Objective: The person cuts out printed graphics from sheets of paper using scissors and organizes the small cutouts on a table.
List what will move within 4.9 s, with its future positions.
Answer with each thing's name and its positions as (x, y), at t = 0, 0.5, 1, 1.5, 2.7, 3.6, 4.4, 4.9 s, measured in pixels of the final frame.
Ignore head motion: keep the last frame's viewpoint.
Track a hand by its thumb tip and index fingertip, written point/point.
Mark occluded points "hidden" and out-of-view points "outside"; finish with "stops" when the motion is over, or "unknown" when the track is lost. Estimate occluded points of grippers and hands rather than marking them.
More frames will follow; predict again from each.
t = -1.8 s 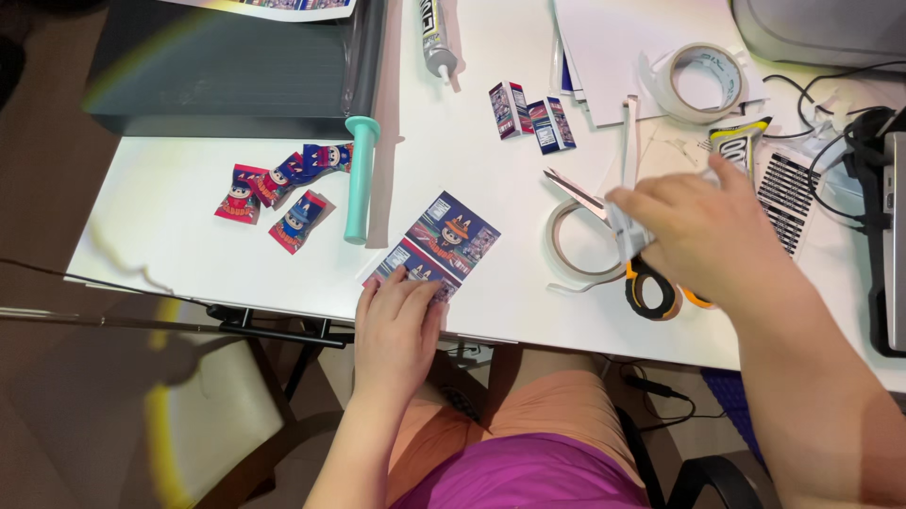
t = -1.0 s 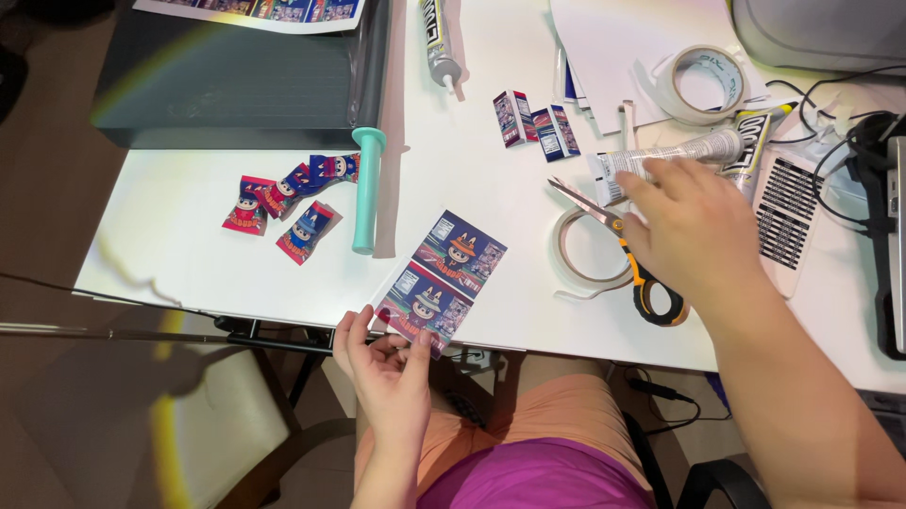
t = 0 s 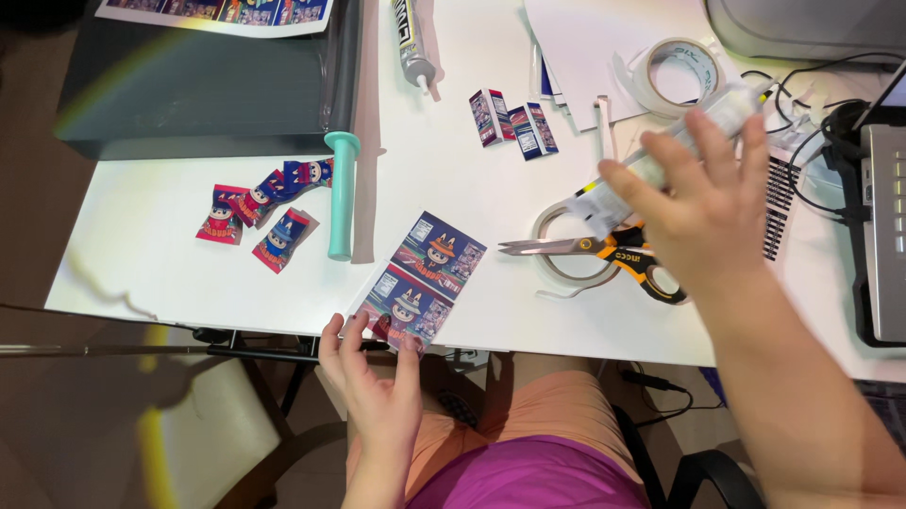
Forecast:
orange and black scissors: (606, 247) (606, 247) (606, 247) (606, 246) (497, 406) (489, 403) (500, 400) (504, 397)
silver-white glue tube: (665, 158) (673, 155) (644, 179) stops
printed wrapper with grey-hat character: (405, 307) (407, 312) (409, 326) (418, 335) stops
printed wrapper with orange-hat character: (440, 253) (444, 260) (452, 274) (463, 289) (473, 290) (466, 294) (473, 291) (475, 292)
left hand: (408, 342)/(363, 315) (405, 348)/(356, 318) (404, 361)/(345, 333) (411, 362)/(397, 324) (426, 357)/(385, 307) stops
right hand: (648, 161)/(607, 164) (689, 151)/(644, 164) (676, 176)/(626, 154) (656, 273)/(636, 227) (532, 458)/(487, 381) (519, 451)/(482, 373) (523, 452)/(497, 372) (523, 452)/(500, 376)

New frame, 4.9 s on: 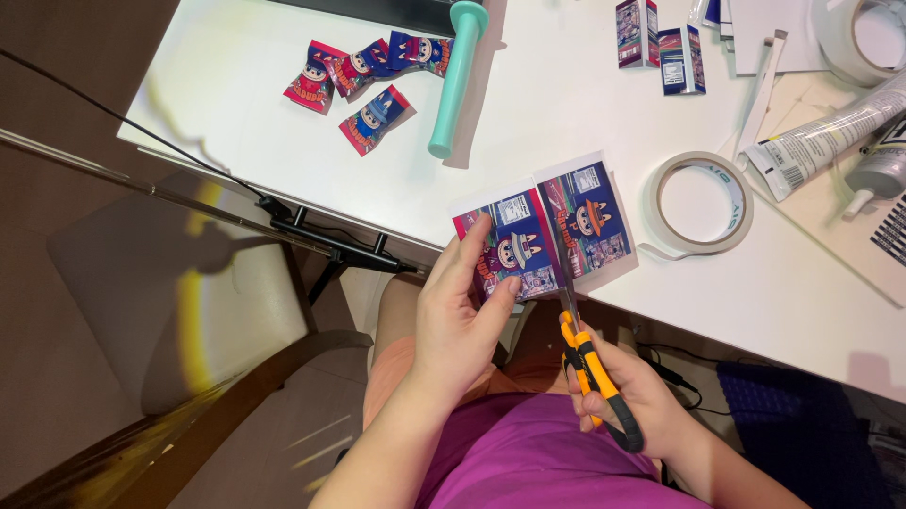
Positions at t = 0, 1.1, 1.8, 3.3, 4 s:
orange and black scissors: (580, 339) (576, 337) (574, 336) (578, 318) (574, 315)
printed wrapper with grey-hat character: (511, 249) (509, 251) (509, 250) (527, 263) (527, 262)
left hand: (514, 280)/(485, 219) (512, 280)/(485, 220) (512, 279)/(485, 218) (527, 293)/(507, 228) (526, 293)/(505, 228)
right hand: (580, 399)/(565, 321) (570, 400)/(569, 325) (570, 393)/(569, 326) (567, 363)/(559, 305) (563, 356)/(557, 303)

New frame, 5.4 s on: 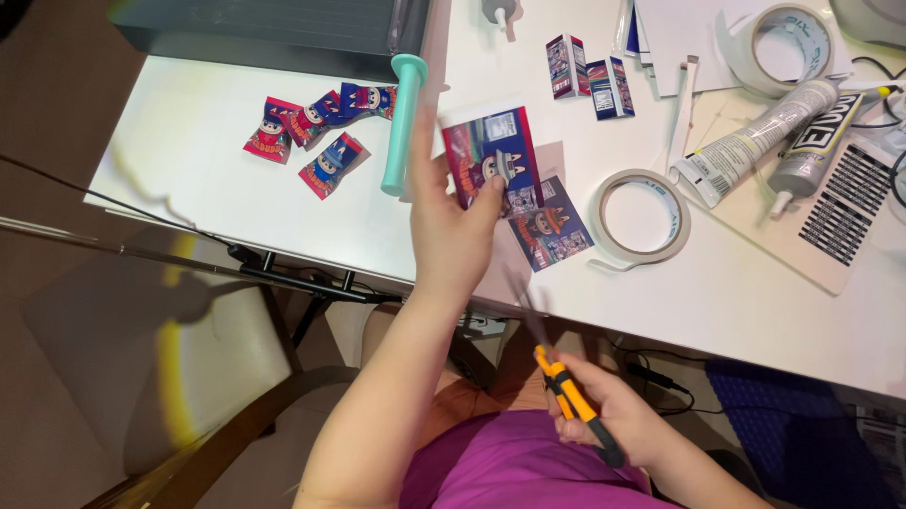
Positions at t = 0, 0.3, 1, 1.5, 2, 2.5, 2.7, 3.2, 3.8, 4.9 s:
orange and black scissors: (551, 365) (577, 354) (548, 378) (552, 378) (547, 380) (547, 379) (548, 378) (549, 373) (549, 371) (555, 366)
printed wrapper with grey-hat character: (493, 163) (483, 227) (473, 297) (469, 302) (465, 305) (465, 306) (467, 306) (472, 305) (472, 301) (480, 307)
left hand: (496, 181)/(429, 106) (486, 236)/(475, 208) (488, 297)/(491, 288) (485, 300)/(490, 289) (481, 304)/(476, 276) (480, 305)/(477, 279) (483, 304)/(488, 287) (485, 303)/(485, 286) (485, 298)/(487, 280) (492, 304)/(493, 290)
right hand: (562, 429)/(551, 355) (557, 426)/(553, 353) (537, 447)/(520, 334) (541, 451)/(522, 338) (531, 448)/(513, 341) (530, 444)/(519, 336) (530, 441)/(523, 334) (528, 434)/(527, 335) (530, 433)/(527, 330) (530, 418)/(535, 333)

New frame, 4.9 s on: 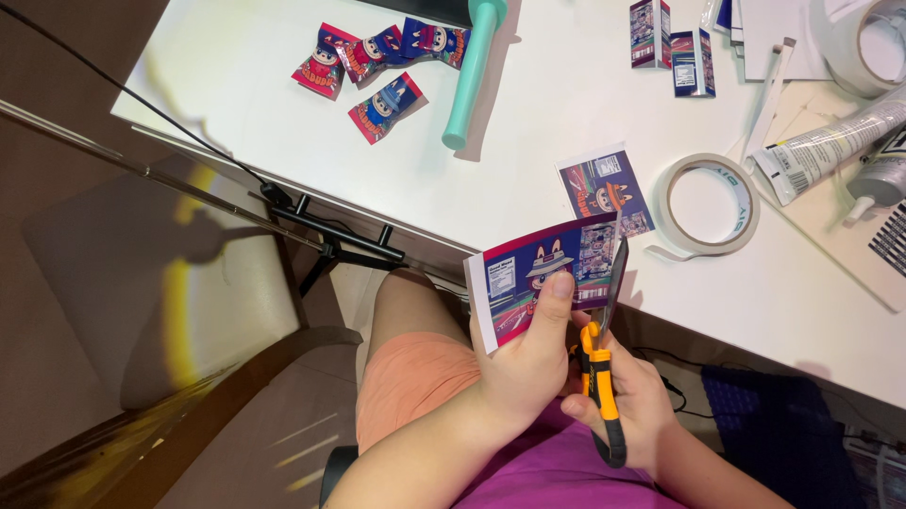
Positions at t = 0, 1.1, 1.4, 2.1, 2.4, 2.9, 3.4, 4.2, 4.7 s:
orange and black scissors: (597, 351) (600, 350) (600, 355) (615, 346) (615, 346) (616, 346) (695, 286) (655, 302) (702, 273)
printed wrapper with grey-hat character: (545, 279) (550, 282) (546, 278) (571, 295) (572, 296) (573, 297) (572, 343) (554, 371) (552, 315)
left hand: (561, 276)/(560, 262) (565, 280)/(563, 267) (561, 276)/(561, 259) (586, 294)/(583, 268) (585, 298)/(583, 271) (589, 299)/(584, 271) (564, 358)/(571, 281) (536, 328)/(565, 300) (569, 342)/(584, 326)
right hand: (568, 401)/(575, 315) (567, 397)/(580, 318) (575, 411)/(570, 322) (581, 391)/(581, 340) (584, 392)/(584, 329) (581, 385)/(591, 324) (655, 354)/(652, 266) (599, 356)/(613, 291) (614, 331)/(645, 266)

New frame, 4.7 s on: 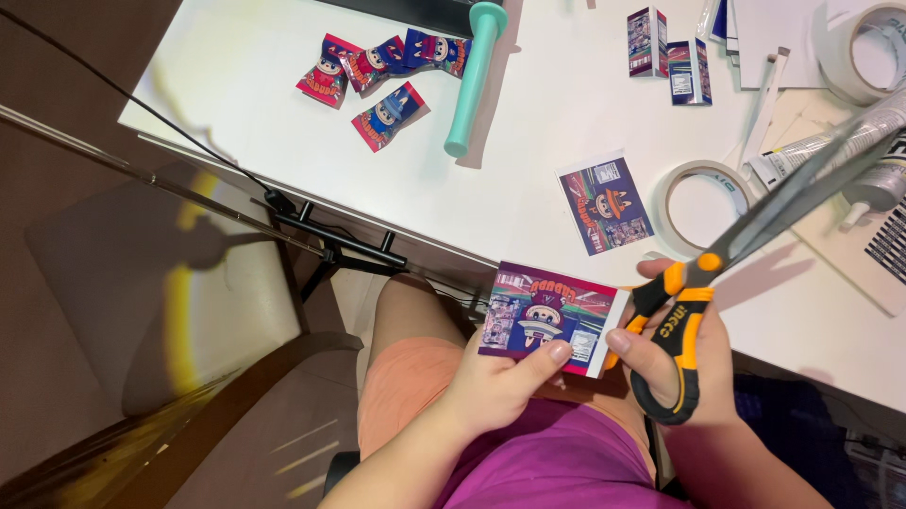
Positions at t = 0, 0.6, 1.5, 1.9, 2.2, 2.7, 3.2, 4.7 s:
orange and black scissors: (697, 277) (771, 271) (585, 373) (589, 371) (589, 372) (586, 368) (585, 363) (596, 364)
printed wrapper with grey-hat character: (549, 320) (541, 327) (513, 298) (519, 301) (520, 302) (518, 302) (516, 301) (534, 307)
left hand: (566, 346)/(581, 330) (557, 348)/(573, 334) (541, 312)/(560, 311) (547, 315)/(559, 292) (547, 315)/(561, 297) (543, 315)/(557, 298) (543, 313)/(558, 295) (560, 321)/(579, 303)
right hand: (611, 334)/(641, 270) (661, 310)/(718, 251) (570, 452)/(554, 324) (571, 448)/(561, 334) (569, 448)/(563, 329) (556, 430)/(558, 341) (553, 419)/(559, 346) (564, 420)/(560, 341)

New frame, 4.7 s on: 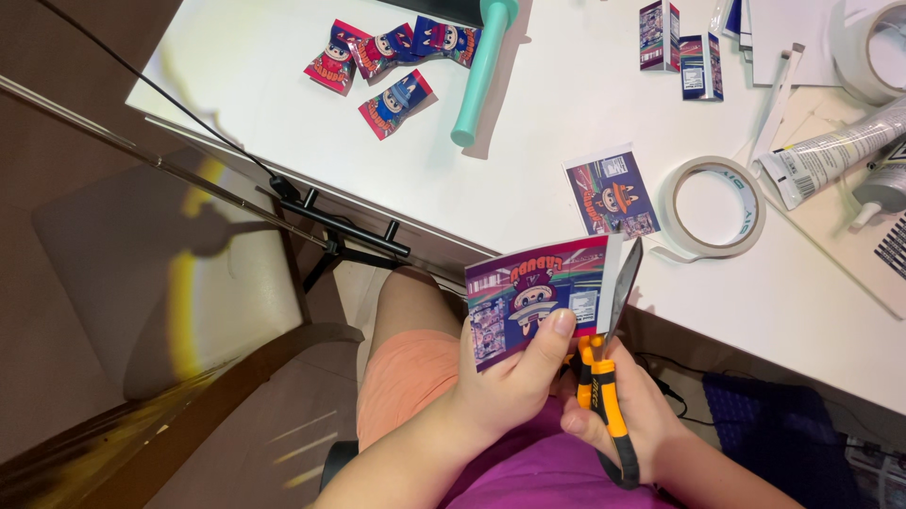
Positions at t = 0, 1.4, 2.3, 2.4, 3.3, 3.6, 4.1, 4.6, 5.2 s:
printed wrapper with grey-hat character: (541, 298) (519, 232) (531, 239) (532, 239) (540, 246) (541, 247) (548, 255) stops
left hand: (566, 312)/(586, 295) (505, 267)/(505, 223) (510, 276)/(512, 227) (511, 277)/(514, 228) (516, 282)/(522, 236) (517, 283)/(523, 237) (525, 288)/(535, 248) (529, 293)/(539, 254) (529, 292)/(536, 247)
right hand: (567, 414)/(564, 336) (571, 433)/(543, 344) (564, 432)/(544, 341) (565, 434)/(545, 340) (570, 436)/(546, 337) (572, 437)/(547, 339) (572, 437)/(551, 340) (572, 435)/(558, 347) (563, 418)/(563, 351)

